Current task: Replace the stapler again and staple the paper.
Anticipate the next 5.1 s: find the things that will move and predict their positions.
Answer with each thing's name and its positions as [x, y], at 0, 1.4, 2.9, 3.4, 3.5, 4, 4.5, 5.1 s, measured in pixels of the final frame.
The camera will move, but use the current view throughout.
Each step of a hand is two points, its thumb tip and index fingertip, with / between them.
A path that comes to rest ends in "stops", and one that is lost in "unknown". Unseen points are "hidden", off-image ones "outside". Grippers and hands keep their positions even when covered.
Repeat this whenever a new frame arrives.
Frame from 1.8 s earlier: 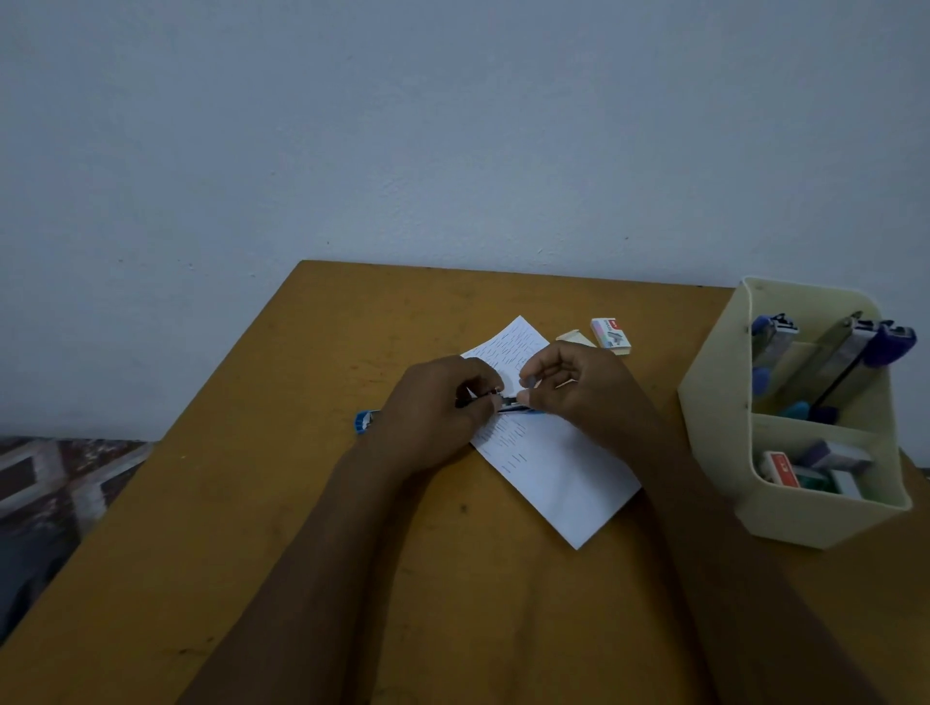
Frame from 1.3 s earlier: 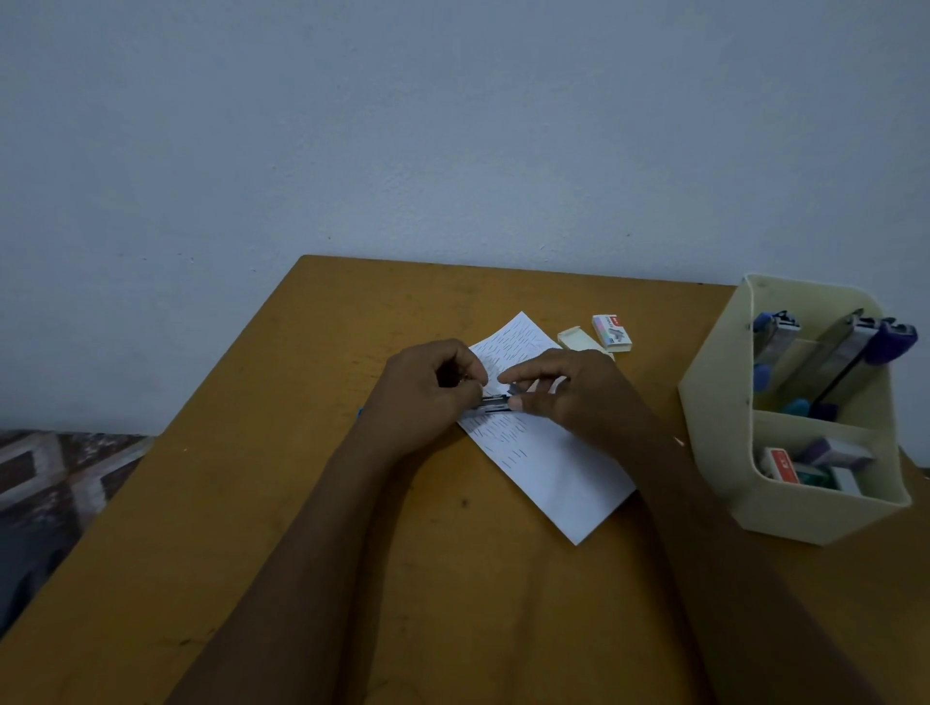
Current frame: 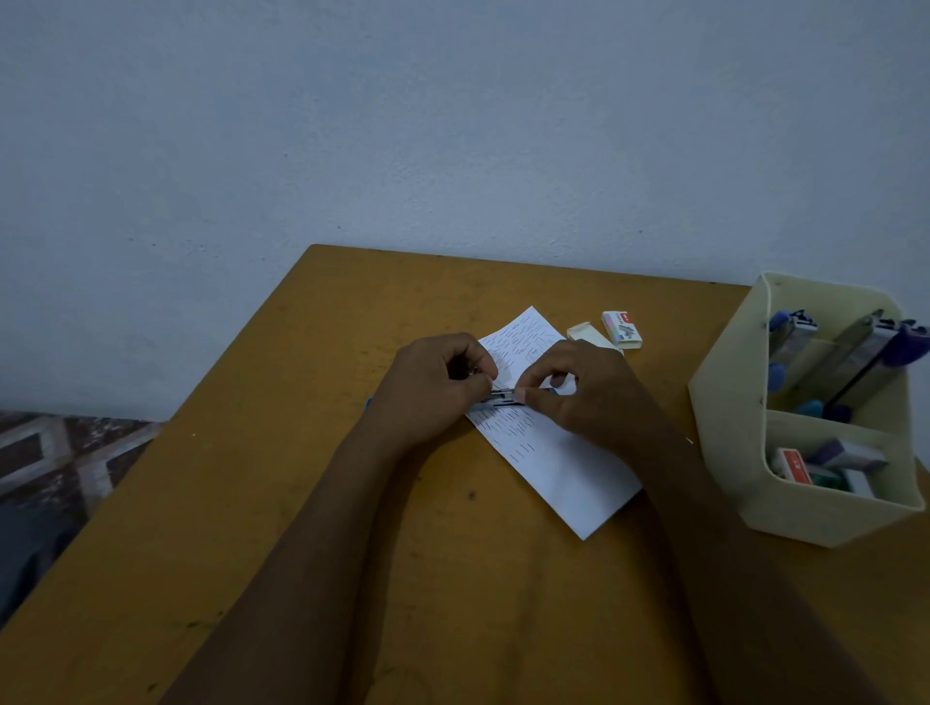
right hand: [510, 391]/[518, 386] [525, 387]/[517, 387] [521, 397]/[522, 388] [523, 394]/[522, 387] [521, 394]/[522, 386] [516, 387]/[517, 383] [528, 387]/[521, 381] [518, 398]/[520, 387]

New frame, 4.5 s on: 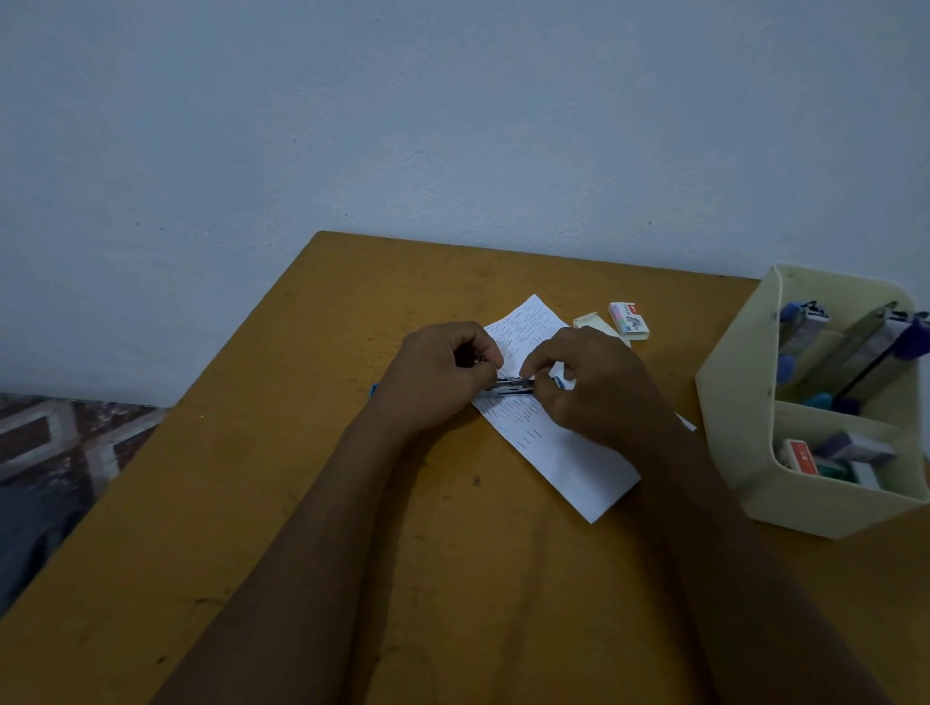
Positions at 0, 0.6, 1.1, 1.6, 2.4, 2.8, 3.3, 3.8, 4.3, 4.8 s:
small blue and metal stapler: [501, 387] [501, 387] [501, 389] [500, 389] [496, 388] [519, 367] [528, 373] [529, 376] [529, 380] [519, 380]
left hand: [489, 363]/[500, 365] [489, 366]/[500, 365] [488, 367]/[501, 368] [488, 366]/[499, 366] [475, 355]/[497, 362] [490, 361]/[505, 359] [499, 377]/[520, 367] [505, 381]/[504, 383] [501, 356]/[518, 352] [499, 361]/[517, 359]
right hand: [535, 376]/[527, 370] [524, 387]/[526, 375] [518, 392]/[526, 383] [515, 382]/[512, 381] [521, 391]/[523, 381] [526, 355]/[543, 323] [535, 344]/[544, 315] [540, 344]/[544, 323] [550, 353]/[550, 345] [541, 379]/[540, 365]

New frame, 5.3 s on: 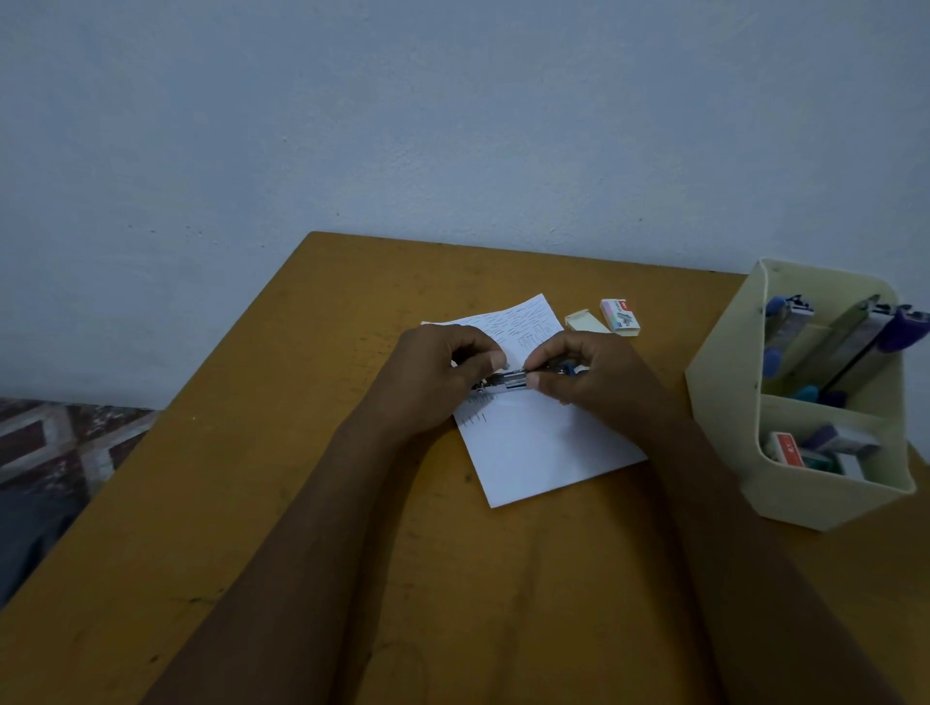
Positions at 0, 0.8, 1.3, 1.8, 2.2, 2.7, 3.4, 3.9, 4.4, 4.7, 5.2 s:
small blue and metal stapler: [503, 382] [509, 390] [511, 392] [513, 394] [511, 399] [519, 400] [520, 402] [511, 395] [509, 394] [510, 392] [505, 380]
strip of staples: hidden [509, 358] [518, 376] [515, 367] [518, 383] [520, 392] [517, 393] hidden hidden hidden hidden
left hand: [495, 351]/[504, 355] [498, 354]/[511, 344] [505, 368]/[512, 365] [508, 372]/[514, 349] [515, 380]/[513, 372] [508, 390]/[513, 383] [510, 394]/[512, 380] [500, 389]/[503, 373] [494, 392]/[502, 376] [495, 391]/[492, 365] [486, 395]/[480, 367]
right hand: [526, 375]/[525, 365] [517, 353]/[513, 358] [524, 368]/[521, 372] [522, 353]/[516, 364] [522, 392]/[519, 371] [527, 404]/[527, 388] [528, 404]/[527, 391] [530, 403]/[518, 384] [532, 399]/[524, 391] [538, 403]/[537, 375] [549, 372]/[550, 365]

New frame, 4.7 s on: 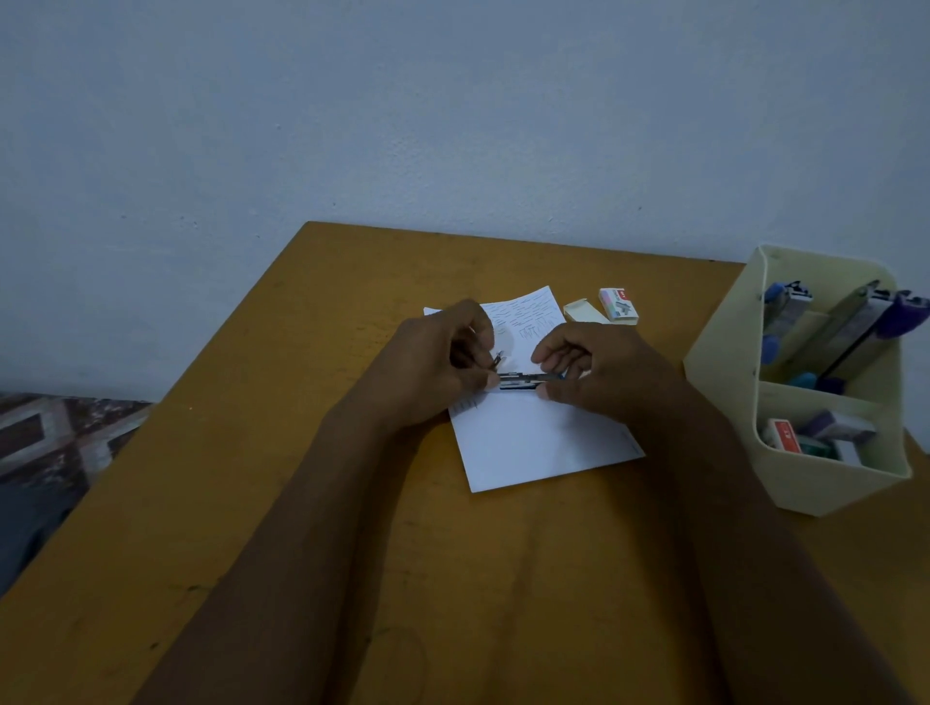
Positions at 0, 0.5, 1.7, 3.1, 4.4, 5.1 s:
small blue and metal stapler: [509, 381] [503, 369] [494, 360] [503, 337] [448, 336] [441, 340]
white paper with rows of staples: [520, 401] [520, 401] [520, 401] [520, 401] [548, 319] [549, 316]
left hand: [493, 381]/[490, 354] [484, 384]/[478, 356] [499, 335]/[490, 339] [505, 357]/[499, 343] [460, 317]/[456, 338] [460, 349]/[454, 330]
right hand: [536, 392]/[535, 364] [547, 361]/[549, 354] [524, 306]/[531, 298] [518, 348]/[522, 336] [606, 292]/[615, 294] [603, 294]/[614, 292]

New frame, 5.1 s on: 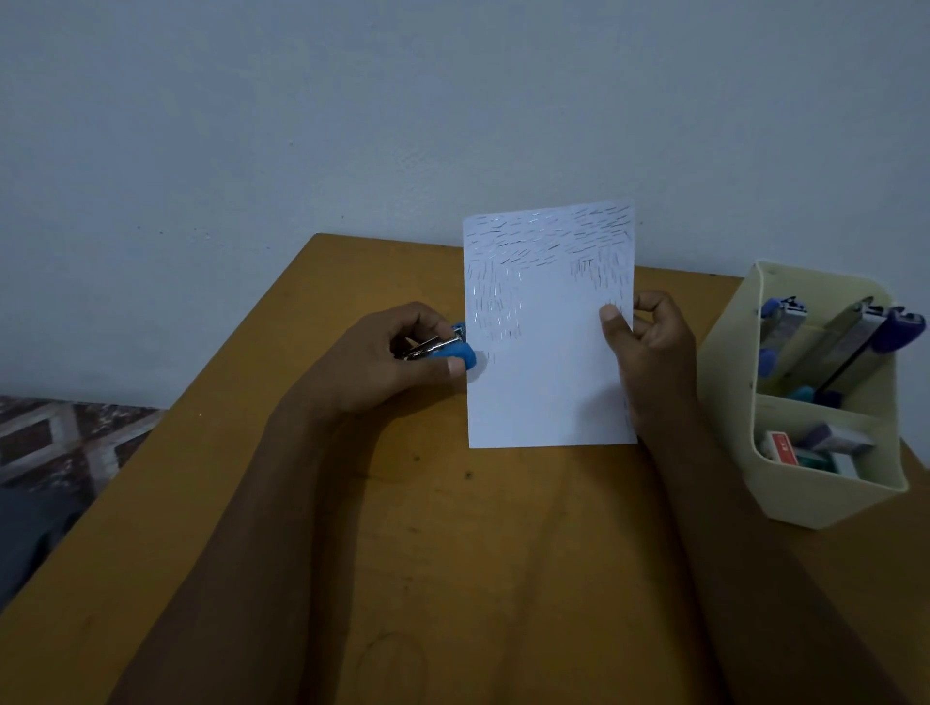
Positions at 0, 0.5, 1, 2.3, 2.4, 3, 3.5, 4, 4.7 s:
small blue and metal stapler: [445, 350] [456, 361] [460, 363] [460, 361] [458, 358] [458, 371] [451, 357] [454, 370] [452, 362]
white paper with rows of staples: [549, 329] [537, 332] [532, 340] [535, 343] [535, 342] [536, 345] [534, 348] stops
left hand: [464, 359]/[458, 341] [472, 370]/[450, 342] [475, 368]/[464, 376] [472, 363]/[445, 379] [469, 359]/[437, 378] [471, 374]/[463, 377] [461, 361]/[445, 377] [467, 378]/[455, 385] [465, 366]/[442, 384]
right hand: [604, 307]/[614, 305] [590, 310]/[599, 307] [586, 313]/[590, 305] [585, 319]/[589, 308] [587, 318]/[589, 307] [586, 319]/[589, 307] [585, 321]/[588, 308] stops

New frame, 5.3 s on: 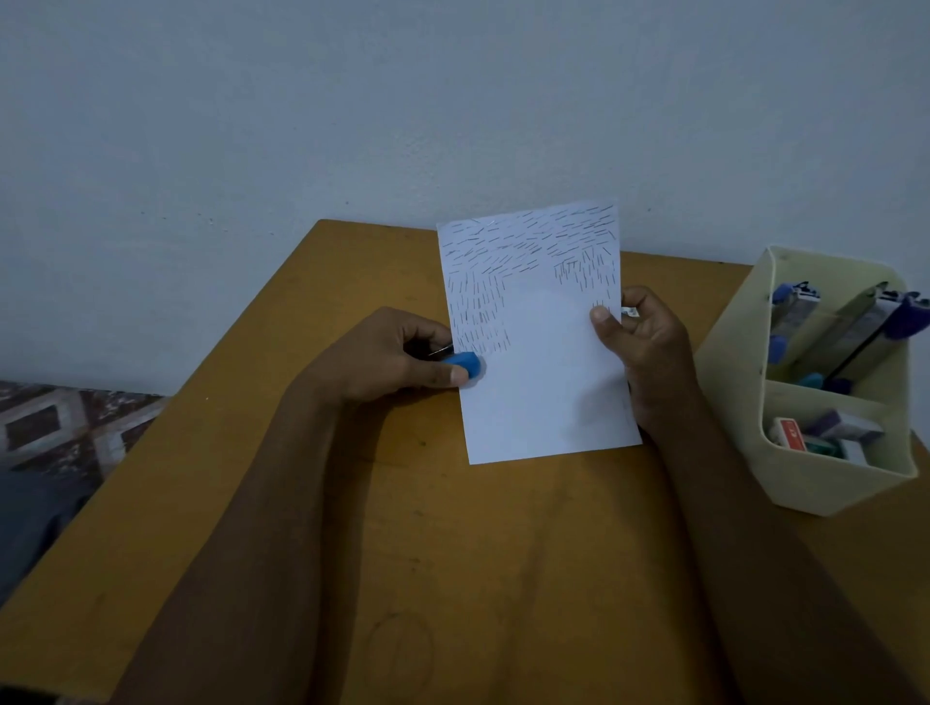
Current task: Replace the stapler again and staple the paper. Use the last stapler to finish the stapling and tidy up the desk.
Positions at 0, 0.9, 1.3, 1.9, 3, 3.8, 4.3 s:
small blue and metal stapler: [458, 362] [459, 364] [464, 360] [464, 371] [558, 331] [881, 292] [809, 336]
white paper with rows of staples: [539, 334] [544, 330] [542, 330] [538, 330] [504, 395] stops
left hand: [470, 373]/[453, 378] [468, 373]/[454, 381] [472, 365]/[452, 379] [476, 382]/[470, 372] [551, 335]/[564, 288] [900, 279]/[920, 232] [819, 326]/[833, 291]
right hand: [591, 311]/[595, 304] [595, 308]/[598, 301] [594, 310]/[596, 299] [591, 309]/[598, 306] [642, 335]/[623, 333] [911, 333]/[918, 273] [855, 330]/[860, 281]

